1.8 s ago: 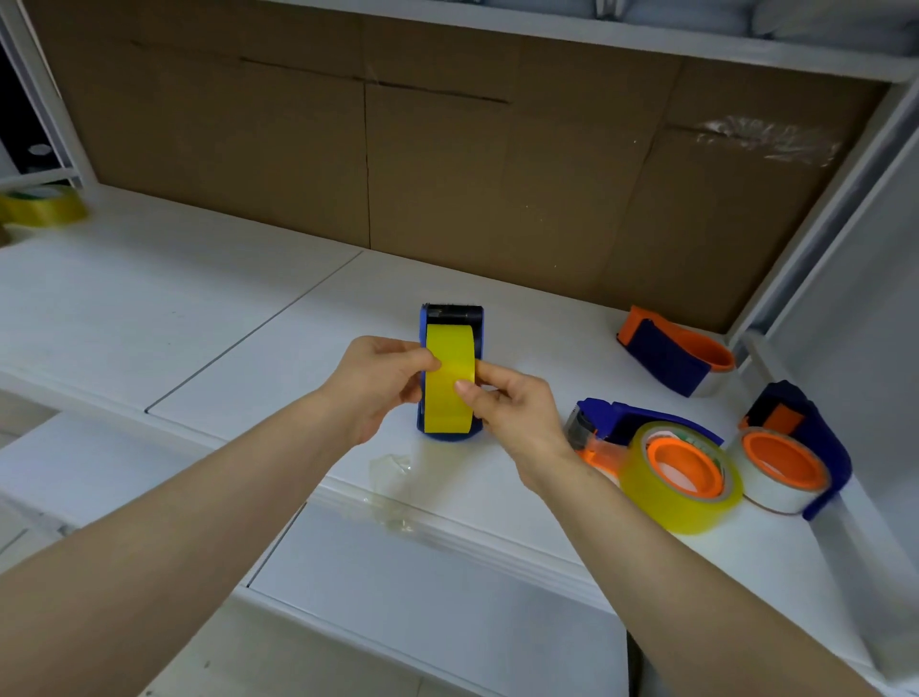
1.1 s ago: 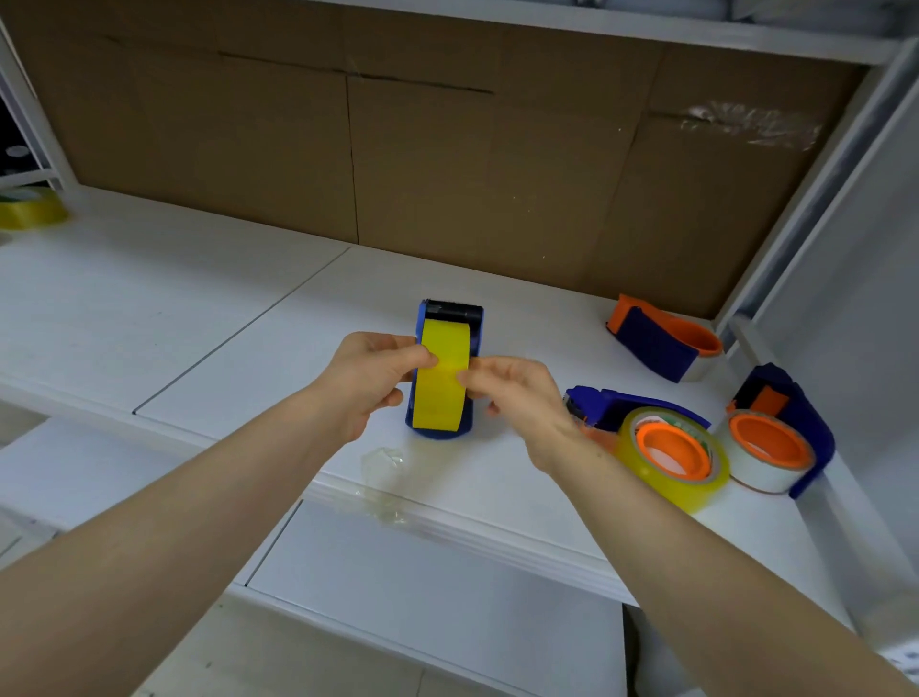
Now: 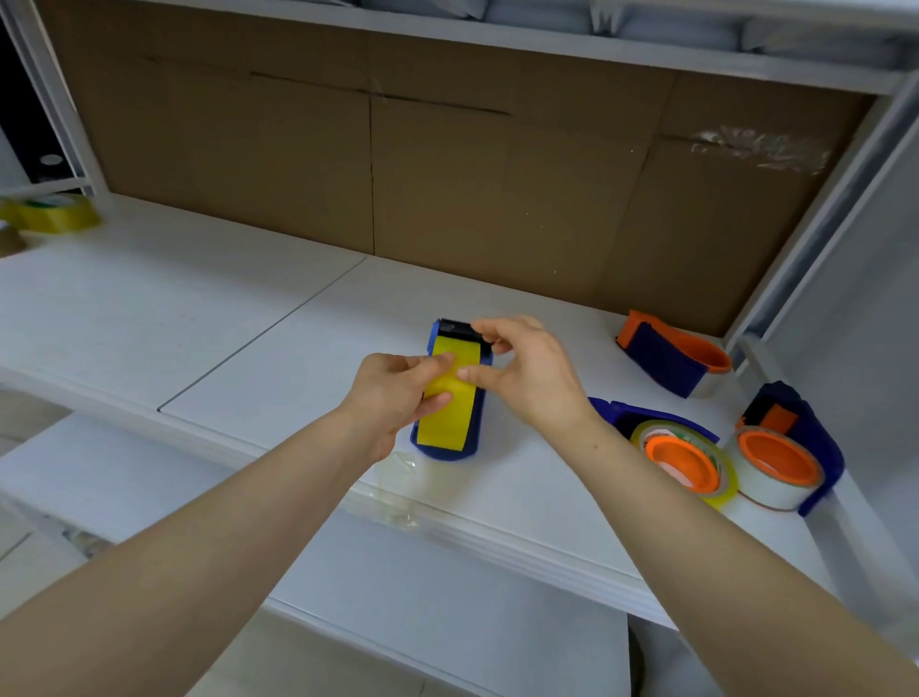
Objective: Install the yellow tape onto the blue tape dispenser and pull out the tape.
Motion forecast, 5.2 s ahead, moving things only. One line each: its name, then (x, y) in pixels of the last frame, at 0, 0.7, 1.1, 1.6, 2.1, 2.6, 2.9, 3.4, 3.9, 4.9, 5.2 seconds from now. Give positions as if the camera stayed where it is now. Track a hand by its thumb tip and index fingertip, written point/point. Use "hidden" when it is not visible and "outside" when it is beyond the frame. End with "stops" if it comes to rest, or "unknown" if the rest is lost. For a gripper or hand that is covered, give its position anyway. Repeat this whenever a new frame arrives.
blue tape dispenser: (455, 359) (453, 359) (470, 359) (479, 408) (471, 428) (438, 429) (453, 403) (506, 367) (510, 315) (477, 335) (461, 333)
yellow tape roll with white core: (449, 392) (462, 387) (465, 390) (461, 387) (449, 400) (455, 402) (496, 381) (545, 347) (543, 340) (515, 397) (493, 394)
left hand: (451, 349)/(447, 364) (466, 388)/(462, 360) (475, 383)/(467, 366) (457, 392)/(441, 347) (457, 393)/(449, 365) (455, 360)/(453, 354) (446, 357)/(429, 339) (491, 339)/(497, 329) (513, 349)/(510, 332) (463, 354)/(481, 350) (449, 358)/(456, 348)
right hand: (455, 365)/(470, 322) (483, 326)/(479, 337) (513, 306)/(503, 316) (504, 313)/(497, 323) (499, 314)/(499, 357) (464, 367)/(468, 385) (509, 367)/(509, 363) (558, 349)/(561, 325) (549, 352)/(567, 316) (596, 316)/(561, 334) (477, 346)/(521, 319)

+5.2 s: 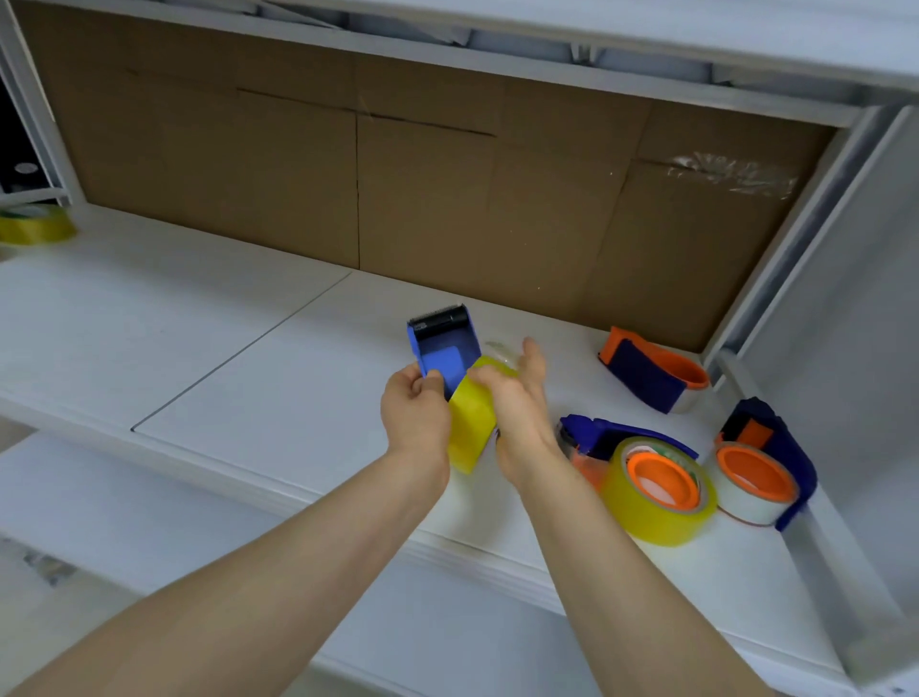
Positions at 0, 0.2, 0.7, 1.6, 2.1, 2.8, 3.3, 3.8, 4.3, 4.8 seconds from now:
blue tape dispenser: (445, 352) (447, 359) (477, 355) (498, 385) (501, 382) (498, 408) (482, 422) (474, 419) (481, 405) (484, 399)
yellow tape roll with white core: (477, 412) (477, 425) (473, 407) (487, 403) (495, 407) (492, 416) (468, 420) (463, 425) (468, 434) (471, 442)
left hand: (433, 377)/(440, 367) (434, 385)/(436, 372) (455, 412)/(468, 389) (524, 432)/(483, 389) (522, 442)/(488, 395) (531, 423)/(477, 404) (494, 392)/(465, 390) (494, 394)/(466, 389) (506, 406)/(473, 397) (508, 420)/(475, 405)
right hand: (461, 365)/(505, 337) (442, 401)/(526, 338) (449, 395)/(502, 322) (526, 349)/(531, 354) (520, 354)/(531, 376) (526, 391)/(543, 398) (518, 389)/(520, 400) (512, 399)/(521, 417) (508, 420)/(544, 421) (528, 407)/(539, 416)

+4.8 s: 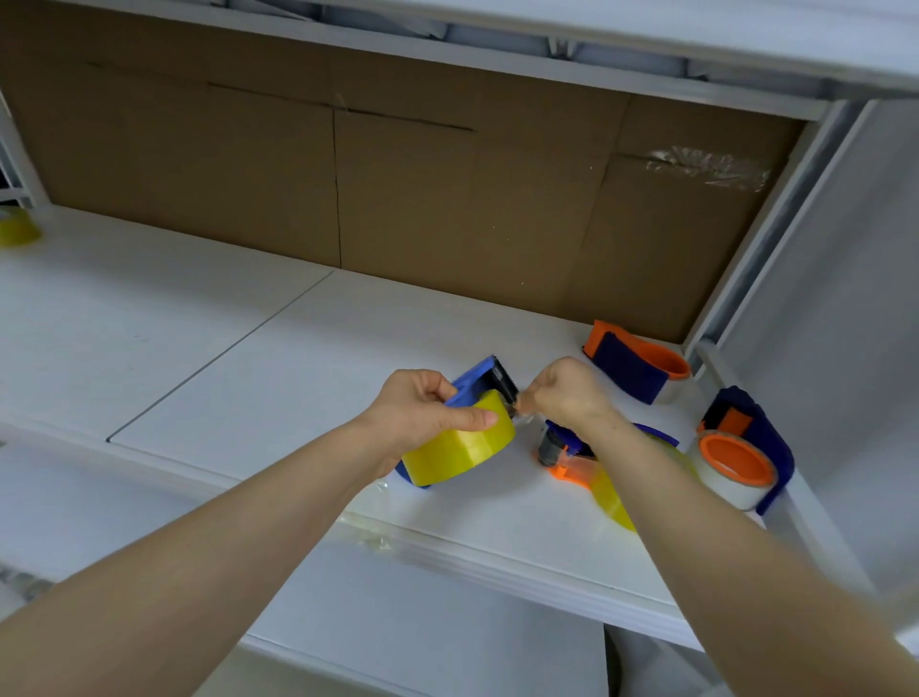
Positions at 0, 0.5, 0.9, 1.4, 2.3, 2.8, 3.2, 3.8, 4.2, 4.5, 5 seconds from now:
blue tape dispenser: (471, 397) (463, 399) (467, 404) (476, 404) (478, 393) (452, 381) (456, 383) (452, 375) (444, 334) (478, 314) (558, 357)
yellow tape roll with white core: (459, 440) (450, 440) (427, 419) (430, 428) (433, 421) (402, 422) (408, 422) (403, 416) (429, 398) (471, 366) (554, 392)
left hand: (496, 418)/(462, 403) (481, 407)/(449, 426) (423, 363)/(420, 345) (500, 416)/(439, 353) (489, 411)/(437, 355) (467, 394)/(410, 341) (471, 394)/(417, 355) (470, 383)/(415, 349) (446, 317)/(416, 352) (458, 290)/(465, 333) (530, 305)/(494, 330)
right hand: (515, 403)/(526, 412) (497, 360)/(493, 371) (487, 329)/(478, 334) (483, 323)/(475, 332) (528, 314)/(533, 324) (469, 377)/(462, 375) (467, 302)/(464, 340) (485, 327)/(462, 346) (450, 393)/(470, 374) (494, 353)/(516, 342) (575, 383)/(586, 368)

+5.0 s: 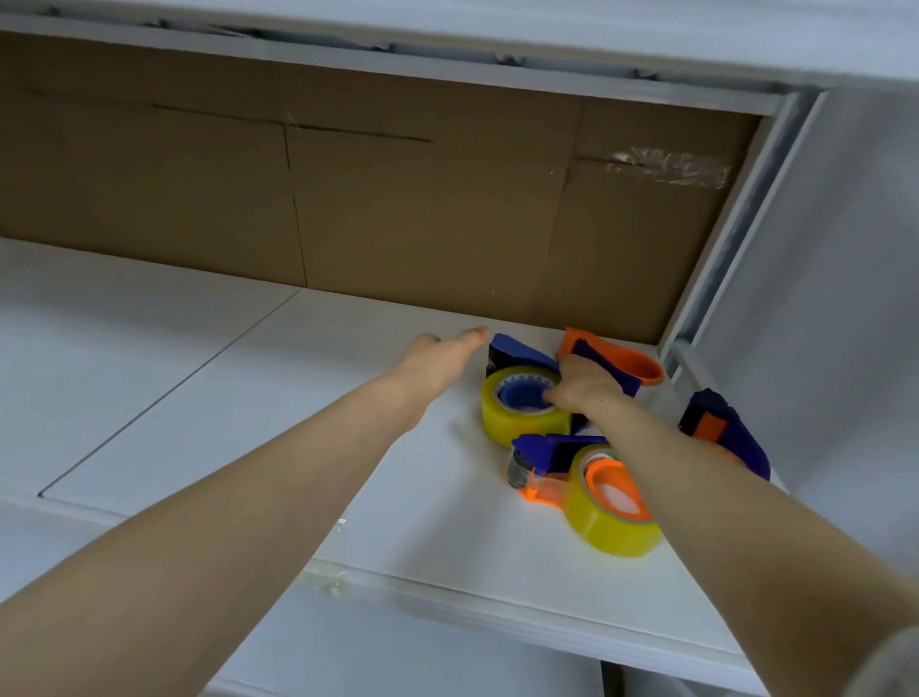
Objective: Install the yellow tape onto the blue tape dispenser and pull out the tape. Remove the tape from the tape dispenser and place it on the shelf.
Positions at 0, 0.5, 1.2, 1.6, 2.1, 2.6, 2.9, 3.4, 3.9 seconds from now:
orange and navy tape dispenser: (612, 361) (603, 363) (449, 314) (378, 410) (398, 433) (404, 449) (422, 426) stops
white tape roll: (646, 392) (567, 372) (439, 339) (381, 437) (377, 467) (378, 416) (290, 359) (7, 341) outside
left hand: (484, 322)/(454, 348) (496, 310)/(465, 336) (407, 322)/(396, 316) (399, 472)/(375, 414) (380, 518)/(386, 430) (409, 433)/(377, 381) (293, 323)/(297, 344) outside outside
right hand: (544, 397)/(555, 379) (602, 372)/(621, 373) (473, 325)/(461, 322) (397, 404)/(385, 413) (424, 413)/(423, 375) (462, 438)/(456, 423) (348, 321)/(343, 353) (7, 344)/(5, 340) outside

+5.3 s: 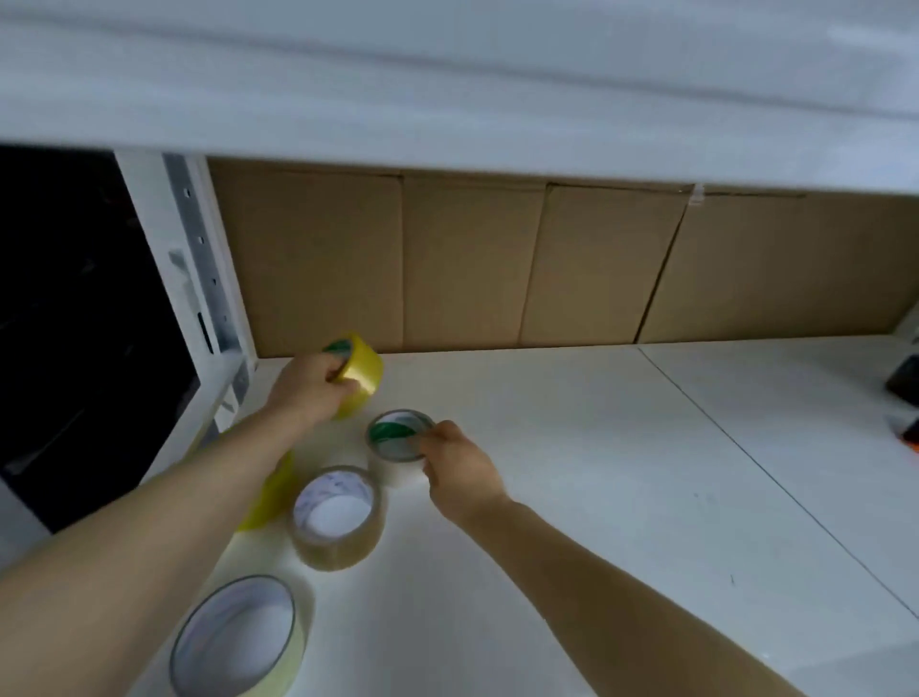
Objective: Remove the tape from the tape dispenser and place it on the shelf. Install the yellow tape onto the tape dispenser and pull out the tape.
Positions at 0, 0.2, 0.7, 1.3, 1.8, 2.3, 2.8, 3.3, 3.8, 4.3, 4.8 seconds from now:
orange and navy tape dispenser: (912, 435) (912, 435) (912, 435) outside outside outside outside outside outside outside outside
yellow tape roll with green core: (352, 374) (448, 364) outside outside outside outside outside outside outside outside outside
left hand: (355, 378)/(354, 376) (452, 355)/(451, 349) outside outside outside outside outside outside outside outside outside
right hand: (432, 465)/(415, 435) (511, 432)/(499, 425) outside outside outside outside outside outside outside outside outside

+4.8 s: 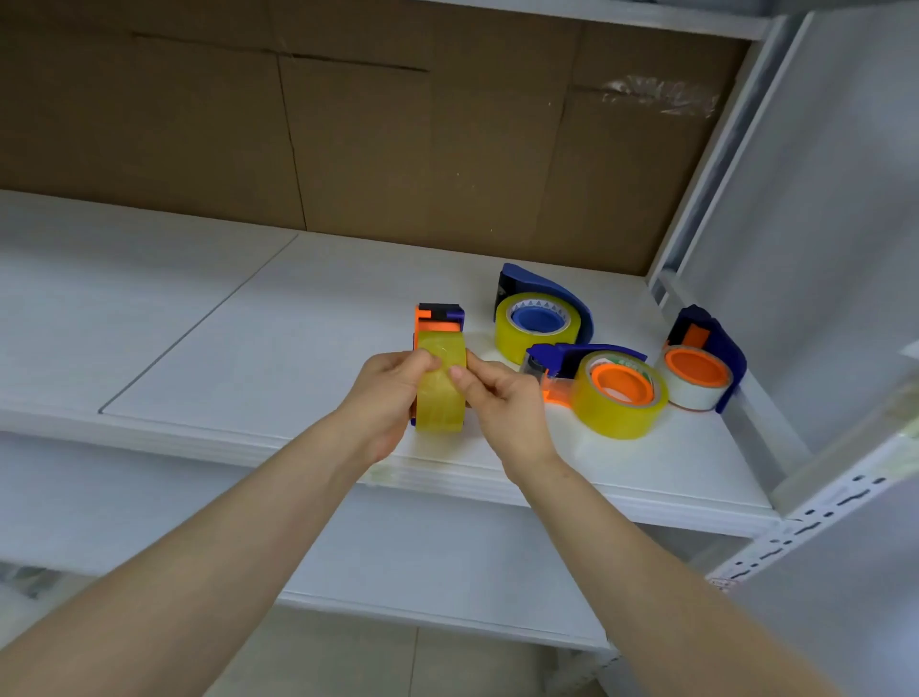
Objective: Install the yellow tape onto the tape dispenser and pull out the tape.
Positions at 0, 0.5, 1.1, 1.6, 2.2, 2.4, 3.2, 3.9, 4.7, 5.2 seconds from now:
orange and navy tape dispenser: (438, 338) (448, 345) (436, 355) (423, 425) (460, 394) (458, 397) (455, 392) (438, 367) (415, 376) (426, 384)
yellow tape roll with green core: (441, 379) (443, 383) (444, 384) (443, 387) (443, 384) (441, 386) (431, 391) (424, 391) (426, 407) (438, 406)
left hand: (437, 362)/(456, 367) (442, 363)/(450, 369) (458, 413)/(463, 378) (490, 404)/(468, 377) (454, 380)/(419, 336) (443, 375)/(418, 336) (430, 396)/(405, 350) (438, 424)/(393, 362) (440, 362)/(431, 379) (458, 352)/(434, 386)
right hand: (453, 365)/(446, 345) (463, 372)/(472, 330) (445, 350)/(445, 344) (479, 330)/(478, 328) (477, 327)/(471, 338) (474, 331)/(472, 341) (504, 333)/(506, 351) (475, 335)/(485, 338) (473, 323)/(493, 346) (501, 344)/(506, 356)

